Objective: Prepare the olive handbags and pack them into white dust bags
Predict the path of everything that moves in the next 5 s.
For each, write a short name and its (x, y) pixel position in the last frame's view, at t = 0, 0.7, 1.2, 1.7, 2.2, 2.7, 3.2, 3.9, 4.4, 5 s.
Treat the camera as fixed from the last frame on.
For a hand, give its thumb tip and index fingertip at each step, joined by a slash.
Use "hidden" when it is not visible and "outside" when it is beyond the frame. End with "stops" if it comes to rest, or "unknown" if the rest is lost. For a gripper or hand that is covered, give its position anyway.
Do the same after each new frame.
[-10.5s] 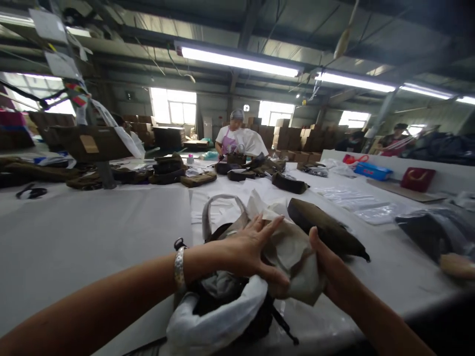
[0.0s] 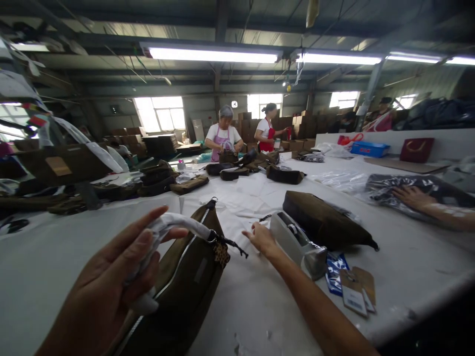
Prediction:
olive handbag with wrapped handles and charm: (182, 292) (196, 288) (196, 288) (195, 285) (196, 290) (196, 293) (198, 300) (190, 316) (194, 324) (187, 322)
white handle wrapping strip: hidden hidden hidden hidden hidden hidden (256, 240) (230, 256) (216, 245) (207, 237)
white handle wrapping strip: hidden (247, 223) (243, 226) (242, 231) (243, 235) (255, 257) hidden hidden hidden hidden
left hand: (162, 229)/(164, 210) (191, 217)/(195, 206) (189, 218)/(196, 206) (188, 219)/(196, 208) (188, 220)/(196, 209) (207, 229)/(201, 204) (213, 234)/(206, 207) (217, 258)/(203, 211) (197, 239)/(207, 216) (194, 239)/(203, 231)
right hand: (246, 229)/(251, 228) (249, 233)/(252, 229) (246, 236)/(249, 238) (247, 234)/(246, 231) (248, 236)/(243, 235) (244, 240)/(246, 242) (261, 255)/(253, 242) (238, 278)/(229, 249) (212, 257)/(210, 266) (203, 253)/(201, 264)

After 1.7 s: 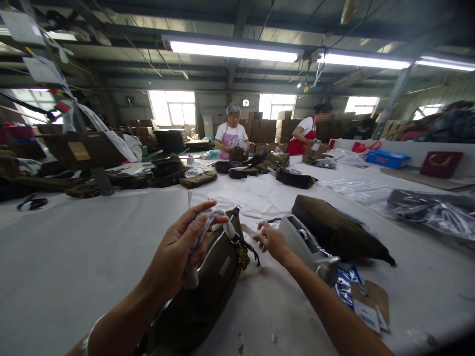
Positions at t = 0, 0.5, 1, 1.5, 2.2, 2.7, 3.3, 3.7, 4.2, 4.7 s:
olive handbag with wrapped handles and charm: (208, 282) (209, 287) (208, 290) (210, 296) (202, 311) (206, 319) (200, 317) (194, 316) (195, 317) (194, 332)
white handle wrapping strip: hidden hidden hidden (265, 244) (245, 269) (232, 254) (224, 242) (237, 247) (217, 230) (219, 236)
white handle wrapping strip: (250, 231) (251, 236) (262, 259) hidden hidden hidden hidden (275, 315) stops
left hand: (208, 215)/(214, 204) (209, 216)/(214, 205) (229, 227)/(219, 201) (235, 233)/(225, 204) (237, 258)/(222, 208) (221, 236)/(226, 213) (215, 236)/(220, 228) (218, 219)/(216, 216) (220, 222)/(219, 212) (219, 234)/(223, 216)
right hand: (255, 235)/(254, 232) (256, 237)/(251, 236) (253, 241)/(254, 243) (270, 258)/(261, 244) (255, 280)/(247, 250) (231, 256)/(226, 264) (225, 251)/(220, 262) (244, 266)/(237, 244) (226, 232)/(223, 243) (222, 237)/(220, 237)

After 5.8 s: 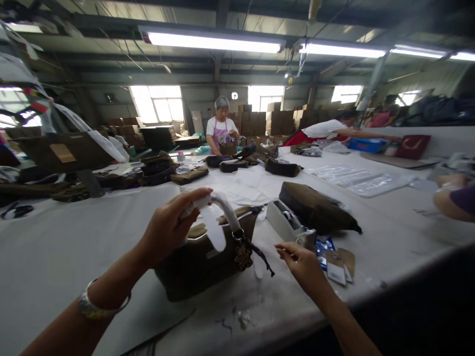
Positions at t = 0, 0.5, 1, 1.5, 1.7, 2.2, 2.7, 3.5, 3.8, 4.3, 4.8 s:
olive handbag with wrapped handles and charm: (208, 257) (210, 247) (210, 247) (210, 247) (210, 247) (203, 249) (205, 245) stops
white handle wrapping strip: (211, 222) (191, 213) (180, 206) stops
left hand: (197, 210)/(207, 192) (191, 245)/(197, 228) (224, 295)/(241, 285) (227, 258)/(227, 235) (219, 244)/(225, 234) (216, 224)/(230, 226) (221, 228)/(226, 208) (210, 269)/(216, 264) (239, 294)/(248, 281) (257, 301)/(267, 285) (263, 300)/(272, 277)
right hand: (280, 248)/(276, 247) (295, 281)/(285, 276) (292, 278)/(285, 279) (248, 267)/(249, 252) (251, 249)/(248, 239) (233, 224)/(228, 227) (238, 225)/(236, 234) (292, 281)/(282, 278) (279, 284)/(269, 283) (297, 285)/(282, 278) (273, 296)/(261, 295)

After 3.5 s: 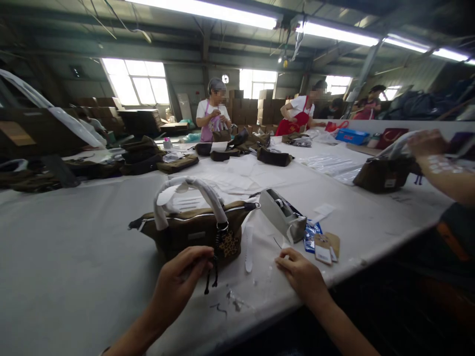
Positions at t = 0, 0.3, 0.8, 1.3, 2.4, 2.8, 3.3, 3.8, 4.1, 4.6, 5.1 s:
left hand: (205, 259)/(211, 253) (235, 281)/(244, 268) (253, 285)/(263, 270) (259, 284)/(268, 262) (216, 238)/(216, 230) (213, 237)/(220, 229) (213, 233)/(219, 230) (215, 223)/(215, 225) (229, 231)/(232, 229) (231, 240)/(233, 240) (228, 242)/(232, 243)
right hand: (285, 265)/(275, 262) (273, 268)/(264, 268) (290, 267)/(275, 262) (269, 280)/(257, 280) (250, 234)/(246, 232) (239, 233)/(236, 231) (234, 233)/(232, 230) (258, 228)/(256, 222) (242, 231)/(240, 227) (234, 238)/(233, 235) (232, 241)/(229, 238)

